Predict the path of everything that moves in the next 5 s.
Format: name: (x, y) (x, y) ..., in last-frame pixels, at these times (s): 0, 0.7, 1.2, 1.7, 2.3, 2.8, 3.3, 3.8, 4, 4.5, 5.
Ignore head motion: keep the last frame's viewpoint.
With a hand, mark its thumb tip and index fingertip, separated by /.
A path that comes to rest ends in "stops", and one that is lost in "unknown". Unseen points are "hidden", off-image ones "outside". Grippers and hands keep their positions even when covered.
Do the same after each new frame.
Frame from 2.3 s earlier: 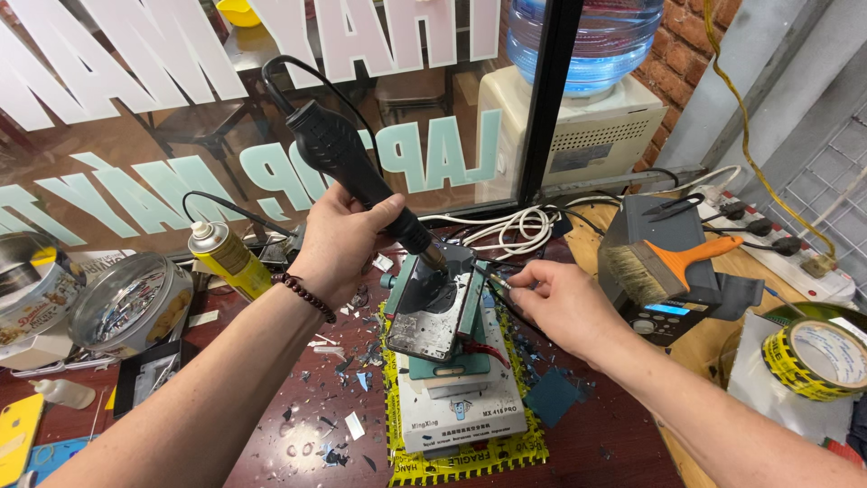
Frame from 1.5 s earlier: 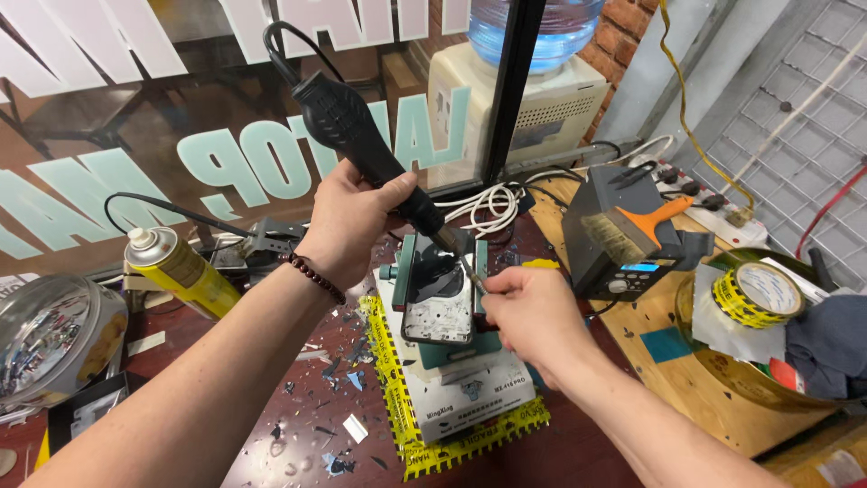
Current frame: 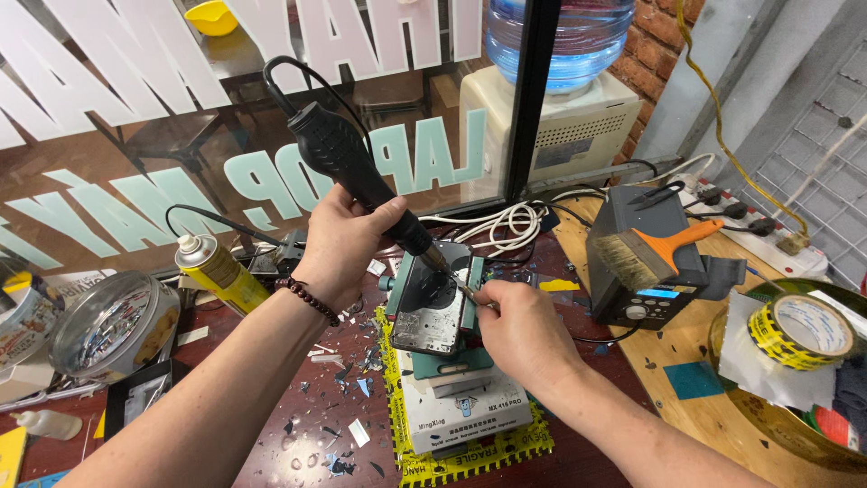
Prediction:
black hot air gun: (360, 176) (345, 178) (314, 212) (290, 220) (336, 201) (332, 196) (331, 191) (325, 195) (320, 202) (337, 190) (321, 184)
metal craft knife: (482, 301) (496, 301) (491, 309) (459, 339) (452, 339) (459, 339) (457, 338) (462, 344) (454, 347) (449, 342) (458, 333)
left hand: (398, 202)/(389, 188) (382, 198)/(376, 194) (346, 222)/(342, 220) (323, 234)/(319, 232) (371, 220)/(366, 213) (366, 219)/(360, 211) (366, 219)/(358, 208) (359, 220)/(354, 212) (354, 223)/(354, 215) (369, 216)/(365, 206) (356, 209)/(354, 202)
right hand: (485, 306)/(478, 300) (508, 316)/(502, 305) (502, 322)/(498, 310) (465, 347)/(466, 339) (455, 350)/(456, 343) (461, 347)/(457, 339) (459, 340)/(456, 331) (469, 355)/(471, 347) (457, 356)/(458, 345) (451, 352)/(453, 338) (460, 345)/(460, 339)

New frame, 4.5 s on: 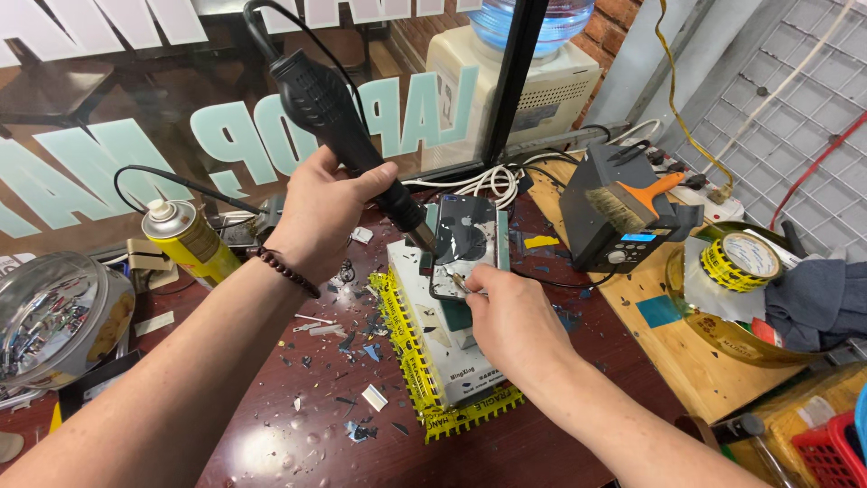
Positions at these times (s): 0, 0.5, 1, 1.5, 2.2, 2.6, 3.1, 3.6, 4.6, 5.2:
black hot air gun: (351, 142) (337, 135) (261, 200) (279, 192) (351, 139) (391, 131) (303, 163) (302, 180) (308, 201) (307, 210)
metal craft knife: (470, 291) (471, 284) (466, 271) (476, 270) (479, 283) (481, 282) (475, 283) (477, 282) (480, 261) (483, 245)
left hand: (388, 169)/(379, 160) (377, 162)/(369, 156) (303, 217)/(294, 213) (322, 211)/(316, 204) (387, 166)/(377, 158) (427, 155)/(415, 146) (342, 181)/(338, 177) (336, 198)/(330, 195) (342, 219)/(336, 217) (340, 228)/(334, 224)
right hand: (475, 300)/(472, 288) (476, 295)/(472, 290) (467, 275)/(460, 276) (478, 274)/(478, 265) (485, 288)/(485, 282) (488, 289)/(488, 283) (481, 290)/(479, 284) (479, 287)/(479, 284) (487, 269)/(490, 263) (491, 244)/(490, 247)

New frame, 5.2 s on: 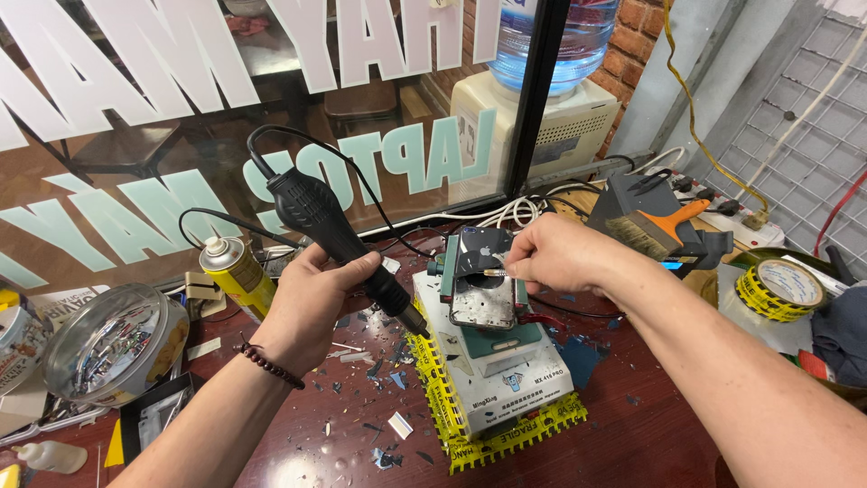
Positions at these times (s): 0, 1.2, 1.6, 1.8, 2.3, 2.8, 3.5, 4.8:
black hot air gun: (341, 244) (326, 254) (319, 256) (325, 242) (368, 170) (392, 161) (326, 217) (421, 288)
metal craft knife: (507, 272) (512, 253) (489, 303) (484, 308) (476, 301) (476, 298) (565, 244) (451, 262)
left hand: (370, 259)/(365, 256) (357, 270)/(351, 265) (350, 271)/(346, 266) (354, 260)/(349, 253) (406, 192)/(397, 178) (428, 185)/(421, 170) (355, 243)/(349, 238) (436, 266)/(444, 281)
right hand: (514, 272)/(514, 275) (520, 253)/(516, 257) (491, 317)/(485, 302) (486, 317)/(479, 301) (488, 318)/(479, 308) (488, 312)/(479, 303) (546, 253)/(555, 271) (418, 290)/(426, 273)

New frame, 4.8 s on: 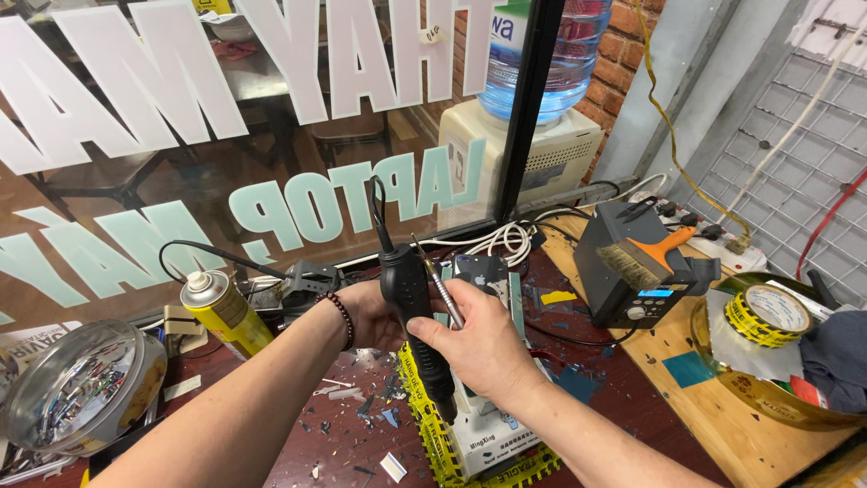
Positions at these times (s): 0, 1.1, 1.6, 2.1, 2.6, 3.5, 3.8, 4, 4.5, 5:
black hot air gun: (416, 323) (415, 323) (410, 326) (408, 315) (328, 282) (371, 204) (380, 201) (382, 201) (340, 227) (339, 245)
metal craft knife: (446, 296) (444, 294) (442, 298) (437, 284) (499, 301) (478, 337) (469, 338) (472, 337) (482, 328) (507, 289)
left hand: (428, 295)/(437, 310) (437, 291)/(448, 297) (430, 286)/(445, 298) (396, 374)/(414, 348) (357, 321)/(352, 316) (413, 237)/(406, 236) (422, 237)/(415, 236) (422, 234)/(412, 235) (377, 263)/(371, 261) (374, 278)/(366, 274)
right hand: (413, 325)/(421, 307) (411, 323)/(422, 307) (407, 326)/(421, 309) (403, 312)/(408, 290) (501, 318)/(490, 306) (485, 346)/(483, 335) (467, 347)/(472, 339) (474, 350)/(479, 340) (490, 339)/(482, 333) (511, 301)/(505, 294)

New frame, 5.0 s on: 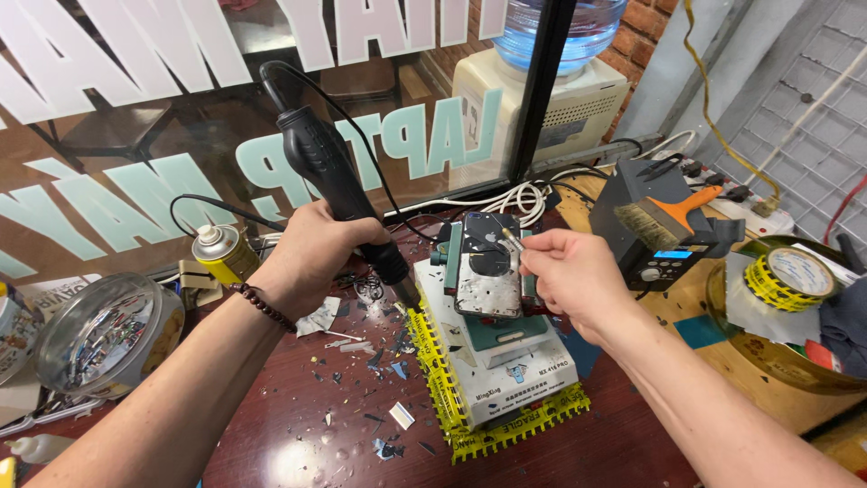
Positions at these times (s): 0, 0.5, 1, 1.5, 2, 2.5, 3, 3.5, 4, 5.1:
black hot air gun: (345, 198) (344, 169) (392, 145) (374, 156) (336, 208) (386, 136) (400, 136) (391, 141) stops
metal craft knife: (519, 247) (486, 286) (479, 288) (497, 276) (514, 263) (480, 282) (478, 283) (478, 279) (473, 279) (471, 270)
left hand: (382, 232)/(373, 229) (390, 206)/(384, 203) (435, 184)/(426, 180) (410, 195)/(405, 191) (371, 244)/(364, 239) (431, 175)/(421, 171) (442, 175)/(429, 172) (435, 175)/(426, 170) (437, 175)/(428, 170) (435, 181)/(424, 178)
right hand: (522, 259)/(517, 252) (496, 295)/(493, 285) (484, 294)/(486, 283) (507, 287)/(506, 276) (514, 272)/(512, 264) (483, 292)/(482, 281) (477, 292)/(482, 287) (483, 285)/(475, 271) (475, 287)/(468, 273) (477, 277)/(469, 277)

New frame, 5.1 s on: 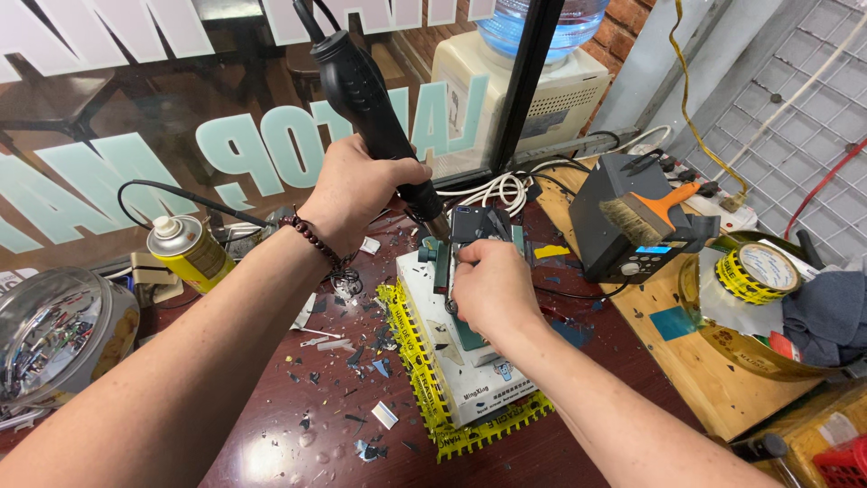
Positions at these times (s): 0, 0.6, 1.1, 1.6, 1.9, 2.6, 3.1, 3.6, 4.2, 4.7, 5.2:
black hot air gun: (379, 127) (360, 145) (290, 206) (289, 244) (287, 254) (289, 267) (284, 189) (345, 146) (281, 220) stops
metal craft knife: (458, 264) (513, 250) (517, 260) (531, 250) (519, 254) (529, 266) (516, 256) (526, 182) (471, 190) (475, 200) (487, 192)
iPhone with broken back glass: (480, 241) (480, 241) (480, 241) (480, 241) (480, 241) (480, 241) (480, 241) (480, 241) (470, 258) (470, 265) (469, 268)
left hand: (424, 172)/(412, 168) (405, 186)/(396, 182) (329, 247)/(325, 238) (327, 277)/(324, 260) (324, 289)/(320, 273) (325, 299)/(318, 288) (330, 223)/(324, 212) (389, 184)/(383, 175) (323, 257)/(323, 244) (330, 261)/(328, 249) (334, 257)/(332, 245)
right hand: (464, 271)/(455, 271) (513, 246)/(507, 238) (524, 276)/(515, 259) (539, 265)/(529, 244) (525, 271)/(516, 252) (531, 275)/(525, 262) (523, 266)/(520, 259) (521, 202)/(524, 204) (475, 206)/(481, 206) (477, 216)/(488, 218) (487, 210)/(502, 219)

